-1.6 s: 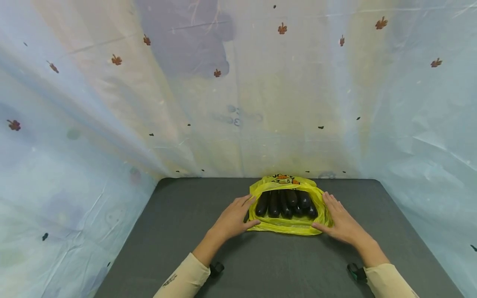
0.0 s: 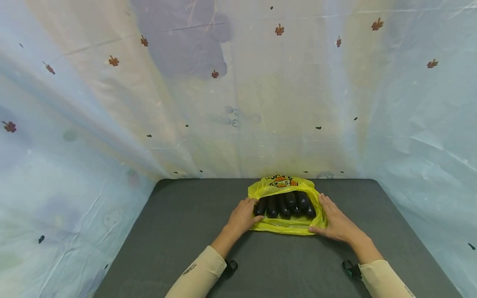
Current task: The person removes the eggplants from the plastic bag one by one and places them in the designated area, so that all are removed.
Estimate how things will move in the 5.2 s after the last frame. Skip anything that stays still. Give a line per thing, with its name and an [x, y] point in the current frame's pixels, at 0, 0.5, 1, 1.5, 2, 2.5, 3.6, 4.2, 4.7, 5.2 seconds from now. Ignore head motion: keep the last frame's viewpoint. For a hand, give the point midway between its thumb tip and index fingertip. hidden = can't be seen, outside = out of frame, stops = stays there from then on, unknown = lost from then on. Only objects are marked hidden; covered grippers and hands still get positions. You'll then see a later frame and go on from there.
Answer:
slender dark purple eggplant: [261, 206] [260, 206] [260, 206] [257, 207] [253, 209] [248, 212] [237, 207] [228, 201] [225, 200] [229, 200]
left hand: [259, 210] [257, 210] [256, 210] [251, 211] [244, 215] [237, 218] [221, 215] [214, 208] [213, 206] [218, 207]

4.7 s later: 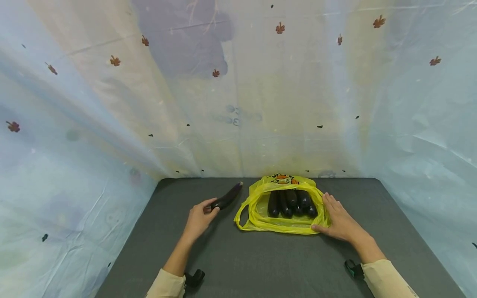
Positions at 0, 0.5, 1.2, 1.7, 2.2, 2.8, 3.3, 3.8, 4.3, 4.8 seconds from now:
slender dark purple eggplant: [227, 199] [231, 199] [234, 201] stops
left hand: [215, 205] [219, 205] [223, 209] [227, 212] [230, 213] [229, 214] [227, 211] [229, 208] [239, 207] [252, 209]

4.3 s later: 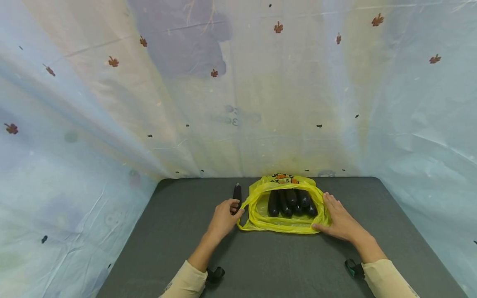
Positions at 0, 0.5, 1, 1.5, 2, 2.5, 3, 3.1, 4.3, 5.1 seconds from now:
left hand: [239, 207] [252, 209] [262, 209] [268, 209] [271, 208] [273, 208] [272, 208] [272, 208] [266, 210] [262, 217]

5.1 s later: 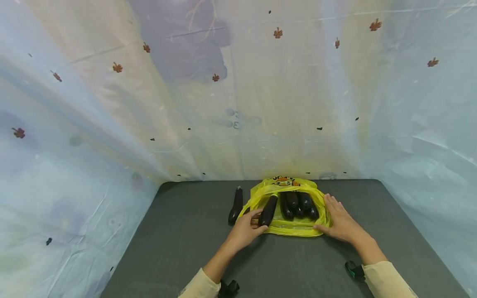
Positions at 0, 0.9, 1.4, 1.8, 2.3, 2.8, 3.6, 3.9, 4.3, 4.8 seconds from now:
eggplant with green stem: [268, 211] [262, 212] [258, 212] [255, 211] [247, 207] [237, 201] [229, 200] stops
left hand: [263, 219] [255, 222] [251, 222] [248, 221] [239, 216] [231, 211] [223, 208] stops

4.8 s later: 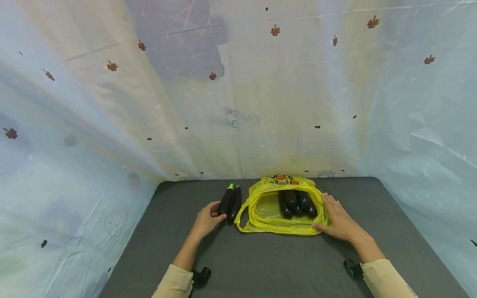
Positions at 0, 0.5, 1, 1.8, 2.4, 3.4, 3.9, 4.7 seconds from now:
left hand: [220, 210] [220, 211] [220, 211] [221, 209] [228, 205] [255, 203] [266, 203] [278, 203]

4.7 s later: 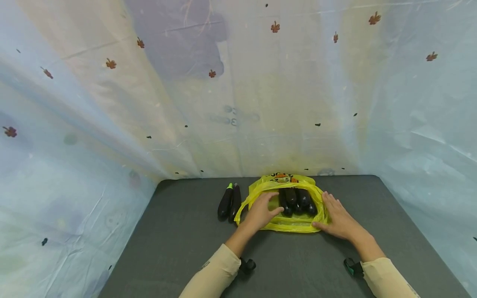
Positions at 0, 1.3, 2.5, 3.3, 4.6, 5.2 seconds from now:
glossy dark eggplant: [291, 197] [291, 197] [285, 197] [281, 199] [266, 202] [257, 202]
glossy dark eggplant: [285, 204] [285, 204] [285, 204] [280, 211] [267, 209] [267, 209]
left hand: [278, 201] [290, 199] [285, 198] [276, 201] [256, 204] [245, 204]

